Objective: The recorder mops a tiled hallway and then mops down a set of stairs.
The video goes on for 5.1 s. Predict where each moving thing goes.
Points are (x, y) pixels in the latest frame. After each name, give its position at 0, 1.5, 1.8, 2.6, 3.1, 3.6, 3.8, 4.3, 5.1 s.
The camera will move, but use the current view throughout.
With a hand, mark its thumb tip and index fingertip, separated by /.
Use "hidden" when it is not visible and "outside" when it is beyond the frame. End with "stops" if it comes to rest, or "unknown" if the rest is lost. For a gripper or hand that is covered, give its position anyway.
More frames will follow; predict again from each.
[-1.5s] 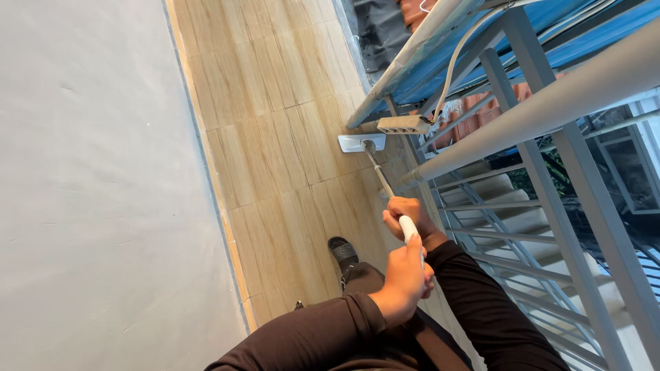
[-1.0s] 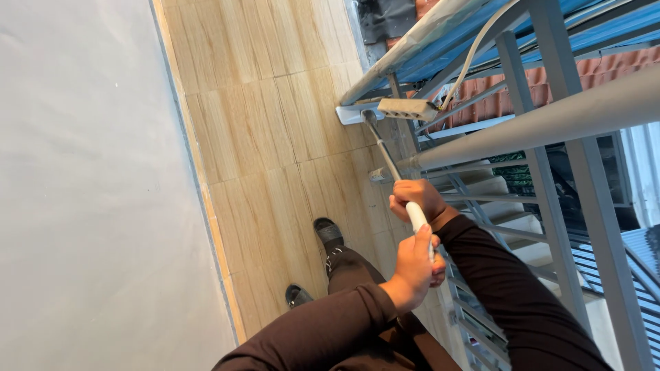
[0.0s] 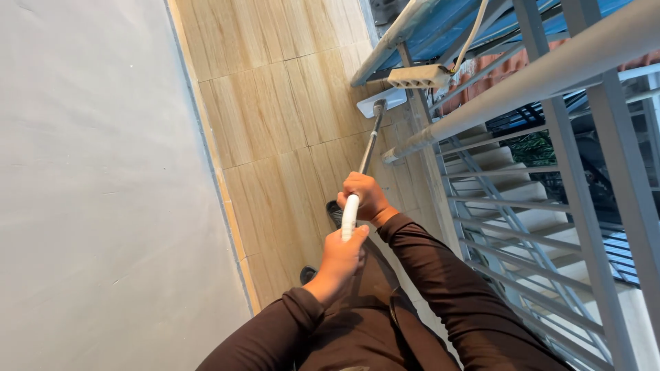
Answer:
white flat spray mop with metal pole: (366, 158) (362, 152) (333, 211) (319, 307) (308, 270) (335, 187) (315, 237) (285, 370) (308, 367)
left hand: (365, 228)/(357, 239) (330, 229)/(317, 229) (308, 308)/(294, 300) outside outside (335, 272)/(330, 286) (305, 351)/outside outside outside
right hand: (339, 195)/(352, 196) (333, 212)/(337, 205) (312, 275)/(317, 269) (279, 348)/(294, 346) (286, 318)/(295, 317) (326, 239)/(329, 237) (311, 317)/(305, 309) outside outside

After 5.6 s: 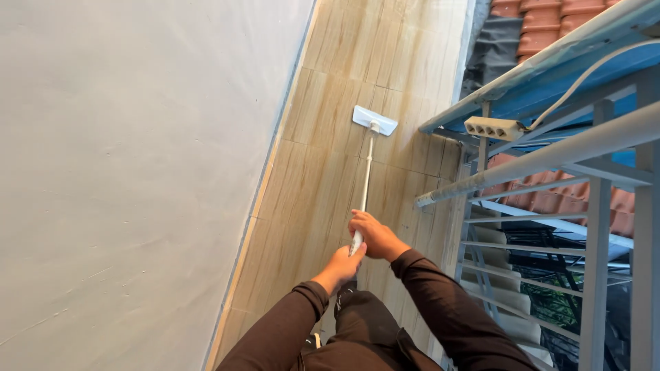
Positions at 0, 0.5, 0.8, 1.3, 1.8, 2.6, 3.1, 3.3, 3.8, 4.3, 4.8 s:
white flat spray mop with metal pole: (365, 183) (345, 219) (282, 320) (238, 362) (291, 212) (199, 348) outside (190, 322) (255, 164) (237, 218) outside
left hand: (364, 245)/(361, 257) (325, 290)/(323, 308) outside outside (278, 276)/(274, 282) outside outside outside (251, 226)/(249, 235) (219, 298)/(221, 309) outside
right hand: (356, 245)/(354, 236) (326, 287)/(325, 278) outside outside (286, 270)/(281, 259) outside outside outside (262, 221)/(254, 213) (238, 282)/(225, 283) outside

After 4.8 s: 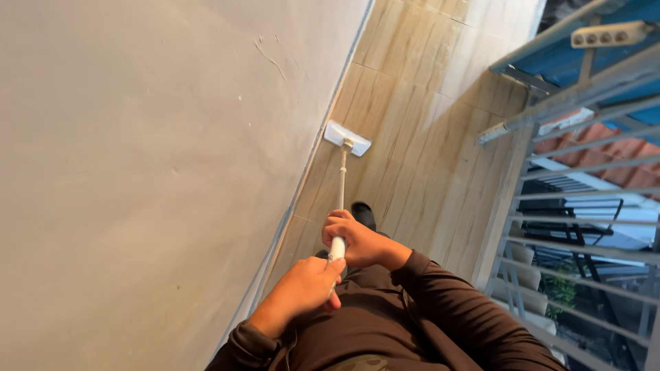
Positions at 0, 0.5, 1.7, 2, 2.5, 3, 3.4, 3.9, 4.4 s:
white flat spray mop with metal pole: (341, 196) (389, 244) outside (415, 319) (387, 211) (415, 321) outside (453, 326) (458, 200)
left hand: (341, 261)/(337, 284) (403, 303)/(382, 311) outside outside/(424, 362) (388, 259)/(391, 244) outside outside outside (449, 241)/(446, 227)
right hand: (333, 260)/(334, 248) (403, 296)/(382, 301) outside outside (389, 281)/(394, 280) outside outside outside (452, 257)/(454, 252)

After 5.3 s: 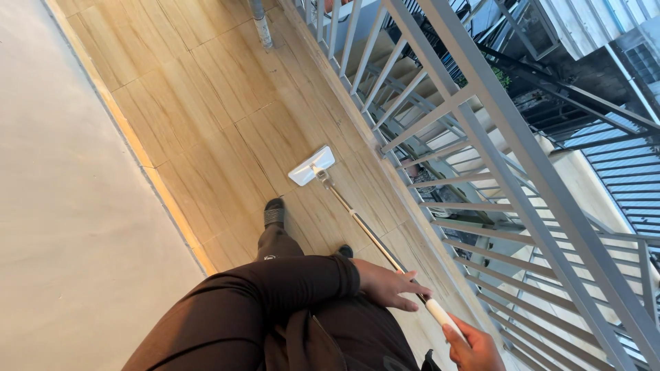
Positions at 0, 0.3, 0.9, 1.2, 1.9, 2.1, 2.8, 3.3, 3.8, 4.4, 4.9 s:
white flat spray mop with metal pole: (373, 238) (350, 191) (282, 91) (328, 122) (394, 186) (382, 146) (318, 13) (342, 53) (401, 154) (387, 159) (323, 118)
left hand: (417, 310)/(431, 297) (387, 245)/(392, 231) (318, 136)/(306, 121) (364, 176)/(356, 157) (436, 250)/(434, 235) (421, 203)/(416, 184) (349, 52)/(336, 41) (375, 105)/(369, 90) (444, 203)/(445, 192) (435, 215)/(411, 195) (348, 159)/(349, 151)
right hand: (445, 325)/(442, 318) (406, 257)/(405, 248) (309, 132)/(317, 130) (369, 182)/(375, 176) (463, 266)/(451, 274) (442, 207)/(427, 208) (359, 54)/(351, 60) (393, 118)/(384, 126) (463, 227)/(451, 227) (432, 233)/(440, 220) (352, 168)/(350, 181)

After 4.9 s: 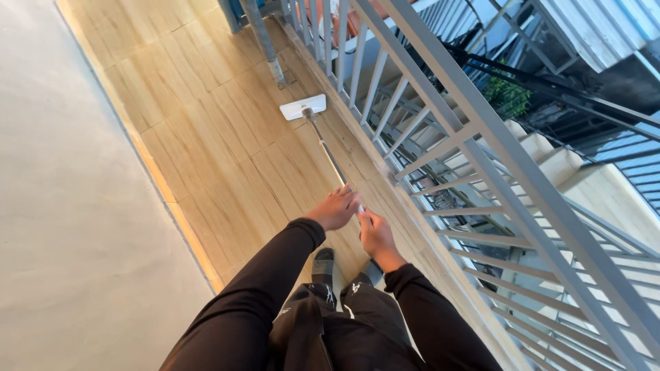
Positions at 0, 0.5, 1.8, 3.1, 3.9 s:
white flat spray mop with metal pole: (333, 163) (367, 248) (387, 207) outside (395, 253)
left hand: (358, 202)/(359, 192) (400, 319)/(407, 294) (425, 255)/(411, 230) outside (432, 305)/(425, 287)
right hand: (362, 212)/(360, 224) (411, 329)/(412, 316) (426, 266)/(427, 256) unknown

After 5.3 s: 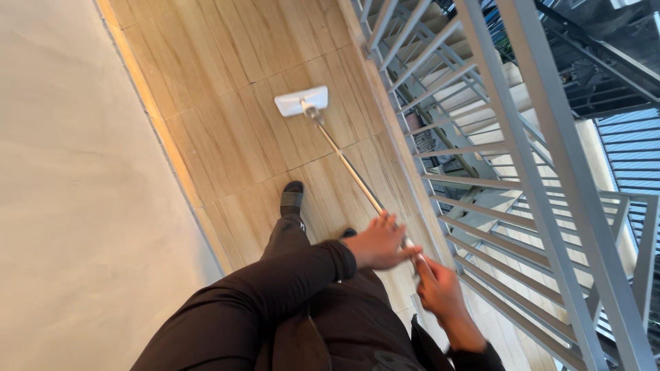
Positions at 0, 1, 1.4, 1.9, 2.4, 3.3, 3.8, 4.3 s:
white flat spray mop with metal pole: (360, 181) (306, 194) (347, 278) (270, 203) (178, 119) (270, 296) (187, 200) (108, 76)
left hand: (417, 255)/(405, 228) (347, 263)/(350, 235) (388, 366)/(397, 331) (323, 260)/(313, 230) (225, 171)/(221, 151) (316, 360)/(320, 333) (241, 245)/(241, 222) (164, 114)/(163, 101)
right hand: (419, 261)/(407, 264) (355, 273)/(347, 269) (418, 370)/(411, 362) (322, 267)/(315, 276) (218, 178)/(215, 193) outside (225, 264)/(228, 255) (126, 122)/(126, 130)

